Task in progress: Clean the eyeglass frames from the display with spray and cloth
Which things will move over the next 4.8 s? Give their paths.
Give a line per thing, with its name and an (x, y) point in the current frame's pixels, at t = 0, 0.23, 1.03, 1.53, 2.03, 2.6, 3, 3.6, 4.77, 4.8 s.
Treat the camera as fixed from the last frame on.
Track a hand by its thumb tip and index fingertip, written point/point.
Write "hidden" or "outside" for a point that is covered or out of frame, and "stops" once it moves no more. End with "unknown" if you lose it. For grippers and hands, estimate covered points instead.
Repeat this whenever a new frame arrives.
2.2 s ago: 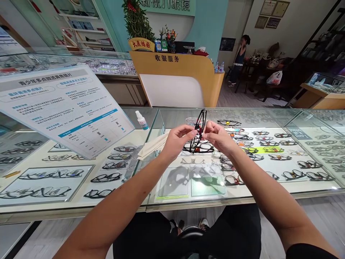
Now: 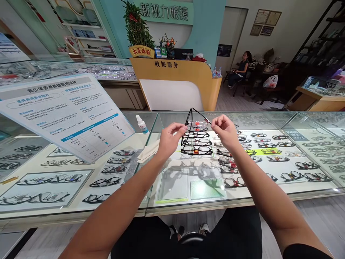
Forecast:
black-framed eyeglasses: (188, 128) (189, 128) (195, 134) (192, 132) (188, 128) (196, 132) (199, 131) (200, 130) (191, 136) (191, 136)
small white spray bottle with blue label: (142, 124) (142, 124) (142, 124) (142, 124) (142, 124) (142, 124) (142, 124) (143, 124) (180, 133) (180, 133)
left hand: (187, 127)/(186, 129) (187, 127)/(186, 130) (196, 134)/(193, 136) (192, 131)/(190, 134) (189, 129)/(187, 131) (192, 134)/(192, 132) (144, 115)/(147, 118) (150, 126)/(144, 123) (182, 123)/(183, 134) (181, 122)/(182, 134)
right hand: (210, 126)/(220, 126) (214, 121)/(224, 123) (199, 132)/(207, 120) (206, 135)/(202, 123) (195, 142)/(192, 133) (191, 141)/(192, 136) (194, 139)/(192, 135) (197, 135)/(192, 132) (192, 143)/(184, 144) (192, 143)/(184, 144)

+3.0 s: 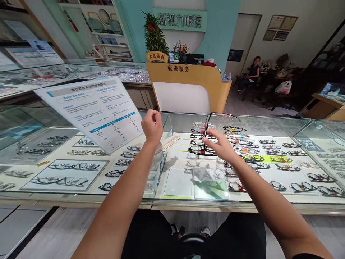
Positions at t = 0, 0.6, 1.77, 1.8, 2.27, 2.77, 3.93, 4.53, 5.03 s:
black-framed eyeglasses: (207, 132) (208, 130) (199, 135) (199, 135) (208, 129) (209, 129) (213, 126) stops
small white spray bottle with blue label: (156, 122) (155, 122) (190, 131) (190, 131) (193, 134) (160, 121) (163, 123) stops
beige cleaning cloth: (169, 142) (169, 142) (169, 142) (169, 142) (169, 142) (169, 142) (169, 142) (175, 138) (174, 128)
left hand: (158, 114)/(160, 117) (161, 124)/(156, 122) (191, 122)/(191, 133) (191, 122)/(191, 133) (200, 131)/(195, 138) (166, 123)/(163, 120) unknown
right hand: (201, 139)/(200, 135) (205, 135)/(200, 132) (200, 141)/(192, 142) (200, 141)/(192, 142) (208, 132)/(198, 131) (208, 131)/(200, 131) (211, 128)/(204, 128) stops

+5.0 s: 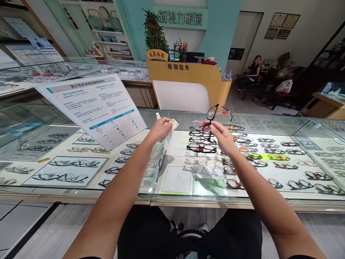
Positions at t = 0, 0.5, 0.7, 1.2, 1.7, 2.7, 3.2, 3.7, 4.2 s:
black-framed eyeglasses: (210, 123) (208, 124) (205, 125) (196, 133) stops
beige cleaning cloth: (172, 125) (173, 127) (172, 127) (179, 132) (187, 131) (194, 127) (196, 127) (190, 131) (189, 130)
left hand: (173, 125)/(171, 125) (178, 118)/(174, 123) (174, 116)/(174, 122) (178, 111)/(171, 123) (188, 117)/(183, 126) (195, 125)/(191, 135) (198, 130)/(194, 131) (197, 135)/(194, 130) (197, 130)/(193, 128)
right hand: (209, 125)/(202, 126) (206, 127)/(199, 127) (204, 130)/(196, 130) (197, 138)/(188, 141) (195, 137)/(188, 142) (195, 138)/(189, 143) (196, 137)/(191, 145) (197, 137)/(190, 146) (197, 136)/(189, 143)

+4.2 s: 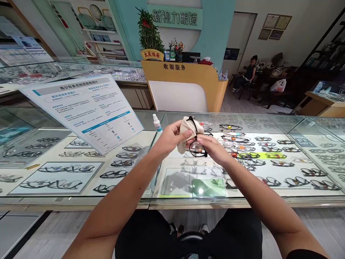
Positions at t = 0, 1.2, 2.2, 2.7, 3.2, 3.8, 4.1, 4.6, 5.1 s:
black-framed eyeglasses: (196, 137) (198, 138) (196, 141) (195, 142) (207, 127) (203, 129) stops
beige cleaning cloth: (188, 132) (188, 133) (188, 139) (187, 140) (192, 145) (196, 145) (195, 145) stops
left hand: (196, 131)/(192, 130) (196, 137)/(192, 132) (189, 124)/(188, 135) (188, 121)/(188, 137) (195, 129)/(194, 142) (209, 142)/(203, 133) (198, 130)/(202, 133) (196, 128)/(200, 133) (200, 132)/(198, 134)
right hand: (196, 138)/(188, 145) (198, 138)/(193, 148) (194, 140)/(189, 153) (193, 141)/(185, 152) (208, 127)/(197, 130) (204, 130)/(194, 134) (204, 131)/(205, 142) (203, 133)/(202, 145) (201, 135)/(200, 148)

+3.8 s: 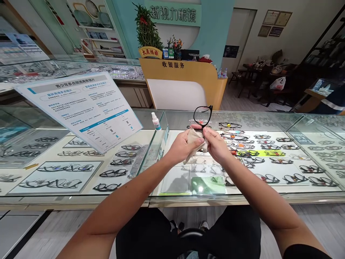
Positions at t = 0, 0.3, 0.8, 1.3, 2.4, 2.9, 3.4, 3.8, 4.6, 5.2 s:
black-framed eyeglasses: (202, 127) (202, 127) (202, 129) (201, 129) (203, 127) (203, 128) (206, 122) (200, 132) (205, 92) (202, 74)
beige cleaning cloth: (195, 142) (193, 143) (193, 143) (191, 142) (193, 137) (190, 142) (164, 135) stops
left hand: (208, 140)/(202, 131) (197, 128)/(201, 131) (194, 126)/(199, 131) (199, 129)/(197, 132) (205, 138)/(201, 130) (191, 122)/(194, 133) (174, 127)/(172, 121) (197, 136)/(187, 110) (204, 105)/(182, 70) (200, 90)/(166, 57)
right hand: (203, 128)/(193, 132) (202, 129)/(204, 140) (201, 131)/(201, 143) (200, 132)/(199, 145) (203, 130)/(204, 140) (202, 130)/(198, 137) (209, 123)/(202, 128) (205, 130)/(202, 141) (212, 110)/(218, 84) (218, 94)/(233, 66)

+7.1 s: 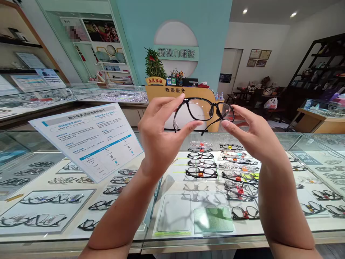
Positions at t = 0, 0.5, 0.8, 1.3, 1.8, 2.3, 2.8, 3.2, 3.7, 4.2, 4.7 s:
black-framed eyeglasses: (209, 109) (210, 105) (207, 101) (206, 101) (207, 103) (202, 103) (202, 105) (205, 107) stops
left hand: (204, 125)/(188, 95) (196, 117)/(182, 93) (191, 115)/(182, 92) (196, 120)/(177, 89) (199, 123)/(174, 88) (198, 122)/(172, 90) (197, 124)/(170, 90) (201, 127)/(174, 92) (200, 128)/(177, 92) (202, 128)/(179, 91) (200, 124)/(178, 91)
right hand: (220, 122)/(220, 112) (222, 119)/(229, 101) (222, 117)/(231, 94) (221, 118)/(231, 90) (222, 118)/(231, 88) (217, 119)/(230, 89) (238, 108)/(230, 89) (244, 105)/(232, 96) (242, 104)/(231, 100) (245, 105)/(231, 95) (237, 105)/(227, 103)

